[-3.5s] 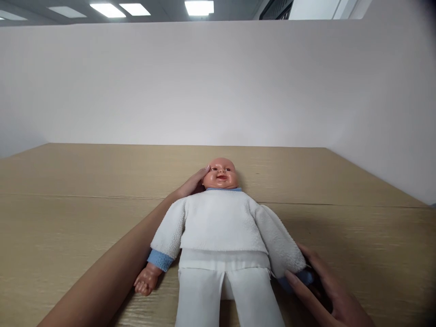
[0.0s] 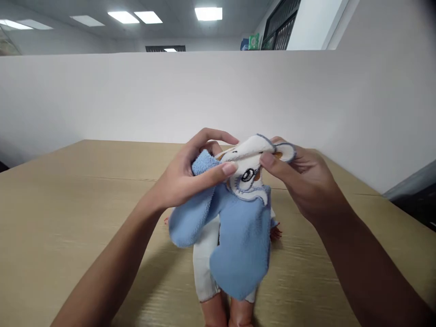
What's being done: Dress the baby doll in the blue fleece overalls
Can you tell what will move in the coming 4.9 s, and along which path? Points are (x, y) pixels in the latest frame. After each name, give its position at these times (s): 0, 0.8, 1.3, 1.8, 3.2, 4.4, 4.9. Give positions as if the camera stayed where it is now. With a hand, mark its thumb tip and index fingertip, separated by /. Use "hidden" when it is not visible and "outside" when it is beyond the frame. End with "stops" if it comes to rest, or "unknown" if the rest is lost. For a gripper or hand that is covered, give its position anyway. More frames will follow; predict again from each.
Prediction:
blue fleece overalls: (230, 209) (228, 215) (227, 224) (227, 224) (239, 222) (249, 231) (244, 225)
left hand: (239, 168)/(237, 145) (223, 172)/(226, 172) (243, 168)/(246, 161) (241, 196)/(234, 184) (237, 182)/(223, 176) (217, 213)/(216, 209) (201, 279)/(220, 240)
right hand: (258, 155)/(259, 168) (260, 159)/(267, 175) (253, 175)/(254, 183) (258, 172)/(262, 179) (255, 225)/(239, 204) (262, 232)/(232, 205) (272, 246)/(230, 213)

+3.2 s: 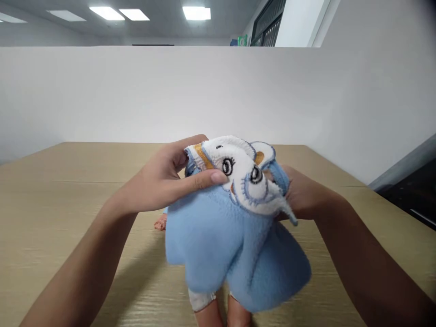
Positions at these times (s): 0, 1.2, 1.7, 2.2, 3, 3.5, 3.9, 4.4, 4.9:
baby doll in white top: (213, 214) (213, 214) (213, 214) (213, 214) (213, 214) (213, 214) (213, 214) (213, 214) (212, 202)
blue fleece overalls: (233, 223) (245, 231) (238, 225) (246, 226) (229, 317) (226, 291) (224, 272) (220, 307) (219, 290)
left hand: (229, 178)/(215, 173) (209, 214)/(208, 209) (190, 295)/(213, 244) (230, 279)/(244, 243) (208, 298)/(208, 287) (206, 265)/(210, 261) (206, 263)/(203, 241) (202, 295)/(199, 282) (191, 282)/(190, 258)
right hand: (250, 224)/(232, 203) (258, 232)/(225, 204) (269, 247)/(223, 213) (289, 276)/(227, 232) (235, 305)/(226, 294) (231, 276)/(224, 261) (227, 258)/(229, 255) (218, 298)/(215, 282) (219, 293)/(211, 265)

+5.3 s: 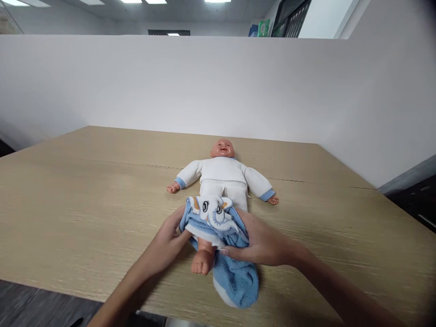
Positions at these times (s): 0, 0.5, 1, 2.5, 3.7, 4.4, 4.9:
blue fleece overalls: (221, 236) (230, 243) (237, 243) (249, 243) (239, 225) (247, 258) (242, 259)
left hand: (200, 222)/(204, 208) (208, 229)/(209, 195) (243, 228)/(239, 223) (233, 256)/(242, 243) (242, 237)/(247, 226) (248, 259)/(246, 232) (241, 265)/(245, 226)
right hand: (226, 251)/(217, 222) (246, 225)/(235, 207) (251, 225)/(244, 213) (270, 211)/(258, 219) (252, 209)/(244, 201) (261, 270)/(259, 265) (260, 272)/(253, 248)

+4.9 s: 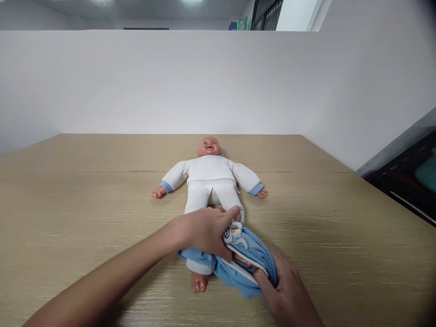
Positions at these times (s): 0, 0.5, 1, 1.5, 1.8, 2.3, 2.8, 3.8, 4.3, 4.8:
baby doll in white top: (212, 181) (212, 181) (212, 181) (211, 181) (211, 181) (211, 181) (211, 183) (213, 189) (213, 196) (213, 196)
blue fleece overalls: (235, 257) (231, 249) (231, 230) (221, 228) (220, 227) (217, 225) (215, 220) (215, 216) (214, 222) (214, 221)
left hand: (233, 265)/(236, 222) (232, 254)/(238, 217) (233, 245)/(223, 223) (203, 210)/(201, 213) (200, 221)/(202, 215) (198, 207)/(206, 200) (195, 198)/(198, 187) (195, 188)/(192, 194) (197, 186)/(193, 193) (192, 186)/(194, 193)
right hand: (254, 268)/(246, 244) (254, 259)/(254, 238) (257, 238)/(254, 216) (241, 220)/(235, 220) (245, 206)/(239, 210) (243, 206)/(234, 199) (238, 201)/(237, 203) (236, 187)/(233, 191) (232, 190)/(230, 191) (236, 182)/(231, 184)

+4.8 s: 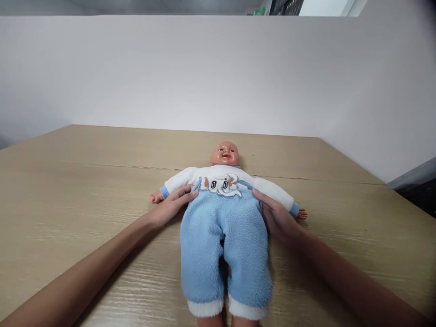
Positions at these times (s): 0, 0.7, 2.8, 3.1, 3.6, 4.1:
blue fleece overalls: (224, 232) (225, 233) (224, 223) stops
left hand: (202, 191)/(202, 198) (194, 210)/(200, 206) (193, 182)/(198, 184) (196, 181)/(198, 185) (198, 184)/(196, 195) (192, 180)/(191, 187)
right hand: (251, 189)/(244, 191) (255, 220)/(244, 205) (252, 192)/(242, 190) (253, 188)/(245, 184) (251, 190)/(249, 193) (253, 192)/(252, 193)

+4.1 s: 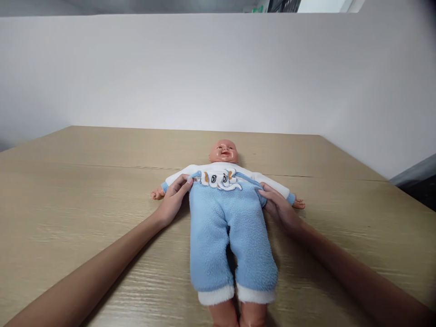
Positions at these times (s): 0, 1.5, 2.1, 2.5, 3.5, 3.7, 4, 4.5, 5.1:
baby doll in white top: (225, 196) (226, 200) (223, 198) (215, 197) (220, 197) (221, 196) (219, 195) (219, 196) (220, 192)
blue fleece overalls: (228, 223) (224, 215) (222, 213) (216, 216) (220, 217) (222, 216) (220, 215) (220, 217) (219, 211)
left hand: (193, 179)/(193, 186) (189, 185)/(192, 187) (183, 190)/(188, 184) (174, 185)/(179, 180) (190, 166)/(190, 174) (194, 157)/(192, 166) (201, 160)/(196, 166) (213, 165)/(211, 166) (198, 176)/(197, 169)
right hand: (255, 190)/(254, 191) (180, 175)/(176, 175) (198, 162)/(187, 158) (190, 168)/(194, 171) (212, 162)/(216, 170) (214, 162)/(218, 169) (215, 161)/(219, 168) (216, 159)/(220, 167) (216, 155)/(221, 163)

